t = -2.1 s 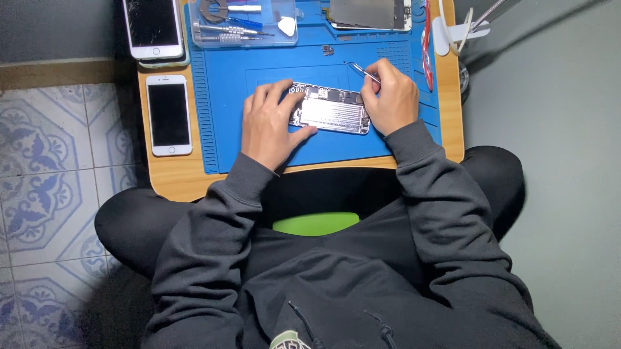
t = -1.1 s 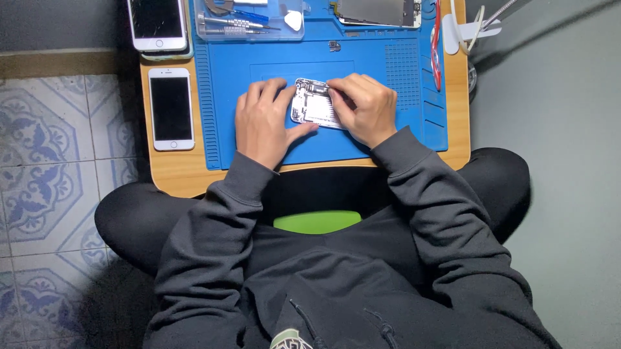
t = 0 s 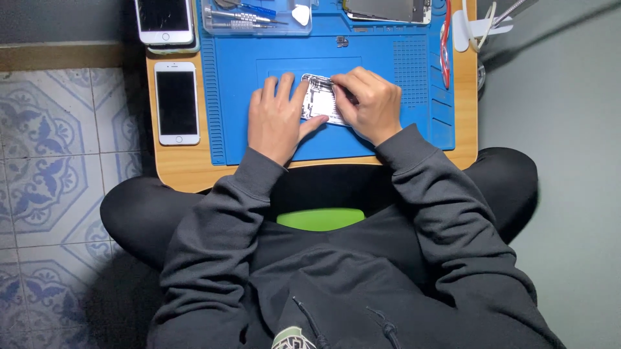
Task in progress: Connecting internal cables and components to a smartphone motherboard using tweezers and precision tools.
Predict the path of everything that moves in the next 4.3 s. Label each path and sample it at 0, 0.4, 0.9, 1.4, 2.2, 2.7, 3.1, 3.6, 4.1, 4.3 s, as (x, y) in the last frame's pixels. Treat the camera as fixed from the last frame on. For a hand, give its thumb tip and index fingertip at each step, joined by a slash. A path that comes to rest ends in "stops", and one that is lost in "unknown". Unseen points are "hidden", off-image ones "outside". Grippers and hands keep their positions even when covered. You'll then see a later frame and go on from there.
metal tweezers: (328, 80) (328, 81) (328, 81) (327, 80) (327, 80) (328, 80) (352, 61) (420, 46) (393, 59) (391, 58)
right hand: (334, 82)/(334, 82) (335, 83)/(332, 84) (335, 83)/(332, 82) (334, 83)/(331, 82) (336, 83)/(332, 81) (336, 83)/(332, 81) (357, 74)/(357, 67) (409, 38)/(412, 26) (377, 56)/(375, 60) (376, 55)/(375, 57)

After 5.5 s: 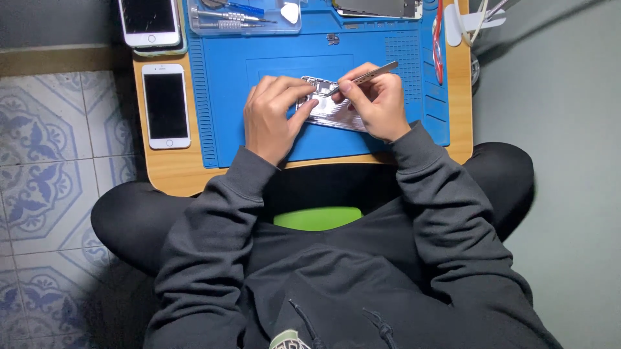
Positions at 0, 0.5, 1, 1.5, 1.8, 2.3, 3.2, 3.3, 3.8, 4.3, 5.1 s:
metal tweezers: (362, 79) (361, 78) (366, 115) (362, 118) (361, 117) (348, 94) (346, 87) (347, 83) (342, 80) stops
left hand: (317, 98)/(314, 90) (315, 97)/(315, 98) (317, 93)/(319, 94) (319, 95)/(321, 94) (319, 94)/(320, 93) (303, 84)/(304, 85) (300, 86)/(301, 85) (303, 90)/(298, 85) (313, 100)/(306, 88) stops
right hand: (342, 82)/(338, 84) (341, 83)/(338, 86) (342, 106)/(338, 104) (338, 111)/(334, 111) (338, 109)/(332, 110) (325, 87)/(321, 89) (323, 83)/(321, 83) stops

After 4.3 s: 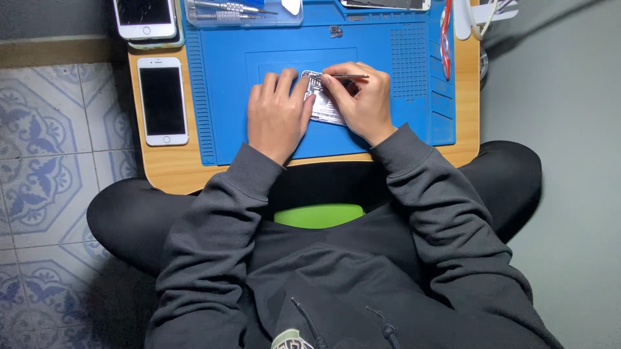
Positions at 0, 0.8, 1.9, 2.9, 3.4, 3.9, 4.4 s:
opened smartphone chassis: (336, 100) (335, 100) (343, 102) (344, 102) (344, 102) (320, 109) (344, 102)
metal tweezers: (342, 77) (342, 77) (419, 46) (421, 48) (419, 51) stops
blue-handled screwdriver: (245, 2) (245, 2) (245, 2) (245, 2) (245, 2) outside outside
right hand: (324, 75)/(324, 75) (326, 75)/(324, 75) (420, 43)/(409, 37) (418, 54)/(420, 40) (345, 27)/(344, 29) outside outside

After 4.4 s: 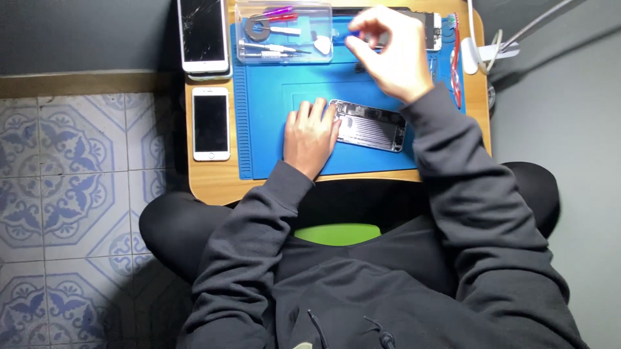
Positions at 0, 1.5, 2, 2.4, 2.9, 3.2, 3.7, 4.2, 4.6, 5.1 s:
blue-handled screwdriver: (347, 35) (358, 84) (353, 83) (350, 85) (349, 86) (348, 87) (343, 89) (338, 97) (337, 96) (343, 94)
right hand: (349, 39)/(352, 31) (346, 96)/(364, 73) (342, 96)/(358, 74) (341, 97)/(356, 76) (340, 97)/(356, 76) (340, 99)/(354, 78) (337, 93)/(343, 81) (336, 91)/(336, 82) (335, 94)/(335, 90) (343, 87)/(339, 78)

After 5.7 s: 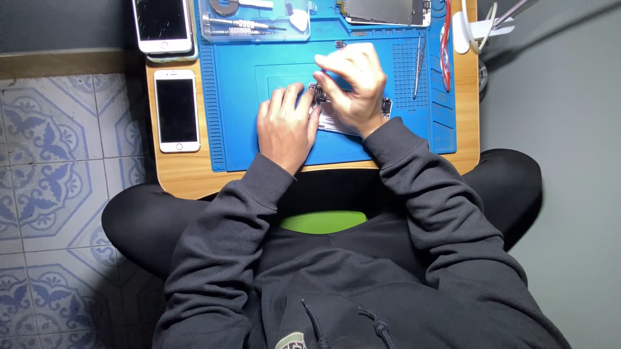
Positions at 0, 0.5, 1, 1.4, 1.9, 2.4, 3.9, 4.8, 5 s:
blue-handled screwdriver: (322, 75) (316, 75) (327, 77) (328, 31) (259, 11) (254, 17) stops
left hand: (317, 107)/(312, 89) (319, 115)/(304, 85) (322, 144)/(301, 120) (315, 140)/(301, 116) (314, 139)/(300, 116) (314, 140)/(301, 117) (145, 229)/(144, 207) (128, 211)/(152, 197) (130, 205)/(150, 199)
right hand: (315, 72)/(317, 60) (313, 70)/(310, 64) (328, 68)/(329, 56) (338, 37)/(335, 33) (266, 11)/(262, 12) (319, 23)/(312, 13) (521, 161)/(505, 162) (518, 159)/(498, 156) (517, 163)/(498, 160)

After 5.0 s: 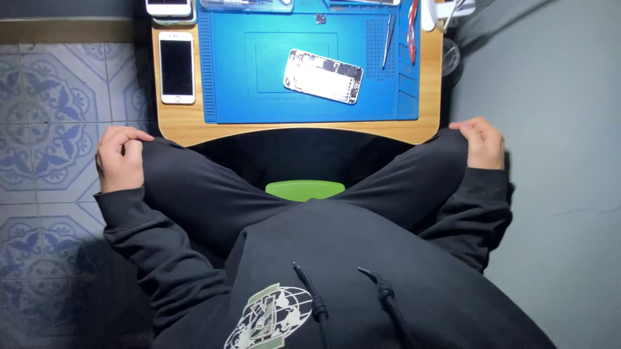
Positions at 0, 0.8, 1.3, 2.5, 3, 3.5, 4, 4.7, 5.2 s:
opened smartphone chassis: (323, 77) (323, 77) (323, 77) (324, 81) (324, 81) (313, 80) (310, 86) stops
left hand: (132, 144)/(149, 141) (156, 144)/(157, 141) (137, 118)/(156, 113) (285, 74)/(285, 52) (292, 78)/(286, 67) (290, 58)/(289, 37) (295, 56)/(295, 37) stops
right hand: (466, 129)/(452, 127) (467, 132)/(456, 125) (485, 135)/(471, 132) (324, 102)/(333, 59) (321, 94)/(334, 62) (320, 65)/(321, 59) (325, 17)/(326, 16) (321, 19)/(319, 17) (320, 19)/(320, 17)

